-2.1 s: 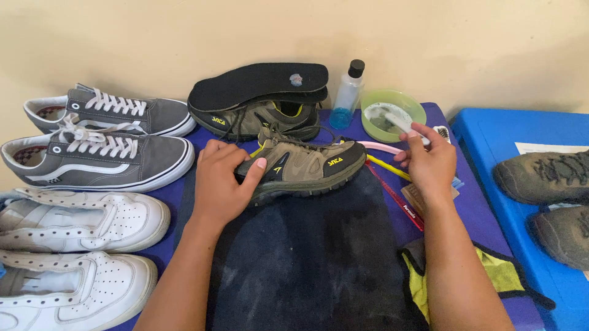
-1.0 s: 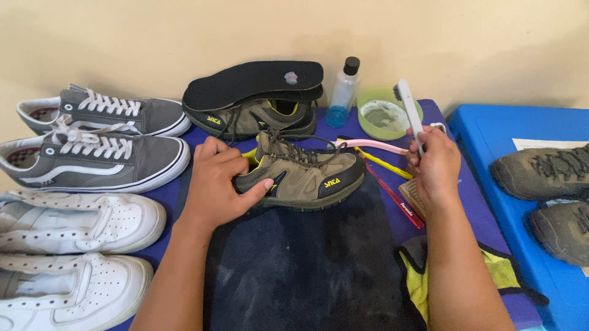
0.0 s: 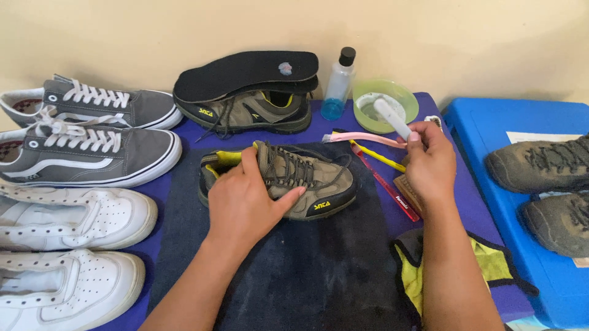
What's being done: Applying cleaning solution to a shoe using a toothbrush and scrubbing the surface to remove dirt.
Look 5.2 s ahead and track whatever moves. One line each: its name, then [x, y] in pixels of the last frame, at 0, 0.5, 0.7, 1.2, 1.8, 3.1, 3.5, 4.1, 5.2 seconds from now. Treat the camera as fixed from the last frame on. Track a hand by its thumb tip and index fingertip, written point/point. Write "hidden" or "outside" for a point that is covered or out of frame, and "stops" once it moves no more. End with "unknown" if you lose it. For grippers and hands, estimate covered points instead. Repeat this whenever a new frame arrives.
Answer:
olive and black hiking shoe with yellow lining: [281, 184] [267, 168] stops
white toothbrush-style cleaning brush: [397, 122] [346, 187] [347, 178] [352, 176] [365, 167] [348, 173] [343, 181] [331, 186] [338, 178]
left hand: [302, 191]/[253, 152] [287, 166]/[242, 151] [282, 158]/[245, 154] [278, 158]/[244, 148] stops
right hand: [415, 136]/[405, 132] [337, 192]/[358, 176] [341, 182]/[358, 170] [344, 174]/[364, 171] [357, 169]/[374, 166] [344, 166]/[361, 171] [339, 177]/[355, 182] [325, 187]/[342, 183] [333, 174]/[348, 180]

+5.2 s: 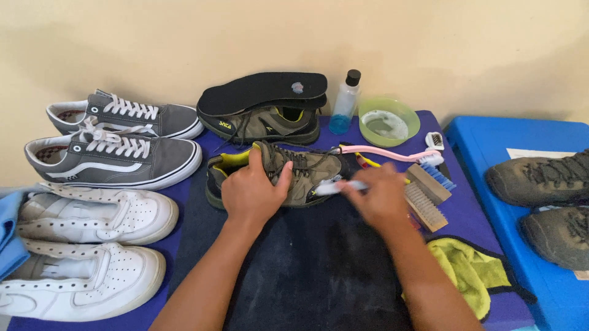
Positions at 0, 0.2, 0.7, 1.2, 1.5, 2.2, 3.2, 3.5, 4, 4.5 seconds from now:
white toothbrush-style cleaning brush: [344, 187] [330, 197] [330, 199] [330, 198] [331, 198] [346, 187] [340, 190] [330, 199] [328, 197] [336, 196]
right hand: [339, 183]/[353, 189] [324, 197]/[340, 195] [326, 195]/[340, 199] [325, 196]/[341, 199] [332, 192]/[346, 191] [344, 182]/[355, 187] [336, 187]/[349, 192] [325, 195]/[339, 198] [320, 196]/[339, 198] [331, 195]/[347, 193]

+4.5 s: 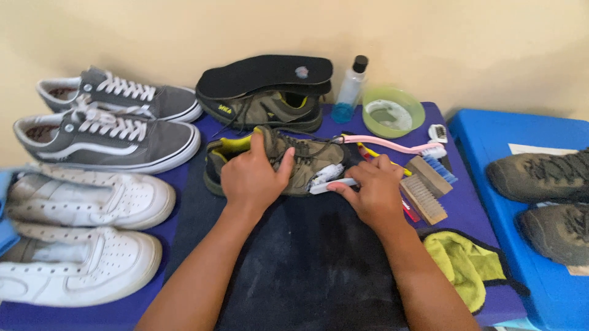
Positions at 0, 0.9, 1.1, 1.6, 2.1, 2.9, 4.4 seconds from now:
white toothbrush-style cleaning brush: [337, 185] [334, 186] [356, 175] [333, 186] [349, 177] [335, 185] [338, 190]
right hand: [332, 184]/[348, 183] [326, 188]/[344, 182] [355, 171]/[368, 174] [327, 187]/[344, 182] [342, 175]/[358, 174] [327, 181]/[342, 181] [332, 191]/[346, 185]

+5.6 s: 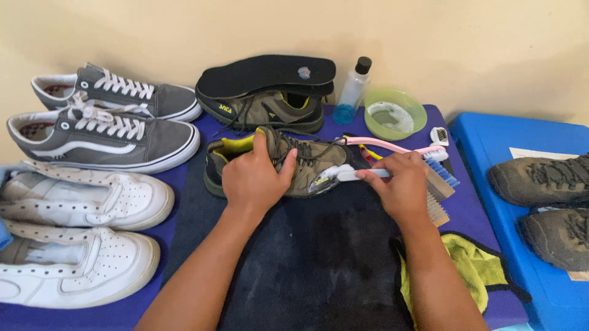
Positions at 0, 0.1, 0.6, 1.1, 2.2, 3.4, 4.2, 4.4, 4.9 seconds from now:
white toothbrush-style cleaning brush: [365, 175] [348, 184] [356, 179] [355, 179] [339, 184] [365, 174] [370, 174] [346, 191] [356, 181]
right hand: [359, 171]/[374, 172] [344, 183]/[356, 181] [352, 175]/[363, 174] [350, 177]/[363, 175] [334, 186]/[348, 179] [362, 172]/[371, 169] [358, 175]/[371, 172] [338, 194]/[353, 186] [349, 180]/[365, 176]

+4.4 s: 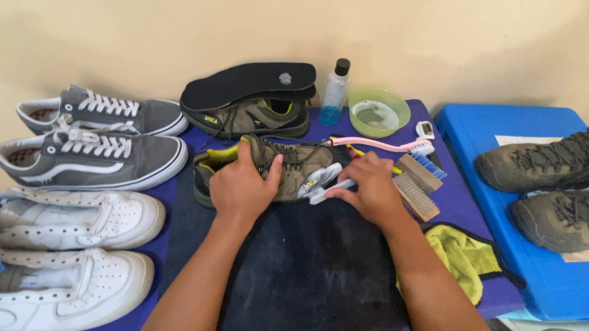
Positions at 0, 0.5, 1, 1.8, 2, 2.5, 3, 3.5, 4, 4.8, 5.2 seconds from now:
olive and black hiking shoe with yellow lining: [269, 171] [268, 171] [266, 175] [266, 184] stops
white toothbrush-style cleaning brush: [335, 189] [343, 178] [368, 172] [344, 196] [357, 185] [350, 191] [349, 192] [351, 189] [354, 182] [352, 185] [342, 194]
left hand: [278, 157]/[245, 146] [278, 157]/[242, 144] [263, 158]/[244, 152] [264, 161]/[244, 177] stops
right hand: [327, 193]/[342, 184] [336, 178]/[352, 173] [358, 171]/[376, 166] [338, 183]/[355, 185] [350, 173]/[368, 176] [344, 178]/[361, 182] [342, 179]/[360, 181] [344, 177]/[360, 180] [351, 168]/[363, 174] [357, 166]/[360, 176] [346, 177]/[352, 187]

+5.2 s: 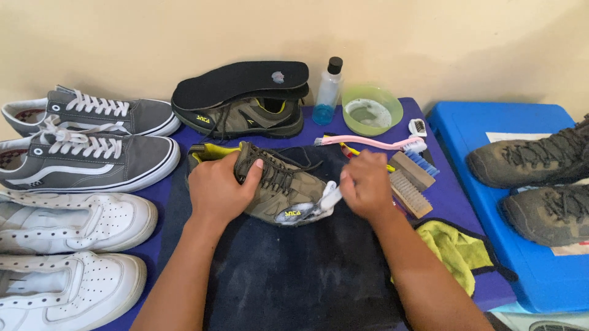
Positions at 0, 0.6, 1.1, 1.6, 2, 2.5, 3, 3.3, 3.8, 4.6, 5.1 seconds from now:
olive and black hiking shoe with yellow lining: [259, 184] [262, 183] [261, 185] [265, 183] [274, 192] [275, 194] [275, 197] [277, 203] stops
white toothbrush-style cleaning brush: [338, 193] [342, 189] [343, 187] [363, 187] [345, 217] [323, 237] [323, 234] [314, 251] [315, 243] [314, 237] [321, 219]
left hand: [257, 160]/[239, 180] [260, 159]/[263, 152] [191, 150]/[162, 139] [263, 155]/[241, 139] [279, 157]/[267, 148] [283, 157]/[267, 149] [287, 158]/[265, 169] [301, 164]/[272, 178] stops
right hand: [341, 176]/[348, 186] [347, 171]/[354, 183] [350, 168]/[353, 181] [369, 161]/[370, 179] [333, 194]/[346, 204] [308, 220]/[328, 218] [310, 212]/[325, 215] [298, 235]/[319, 227] [299, 230]/[321, 222] [310, 209]/[324, 208] [315, 199]/[330, 199]

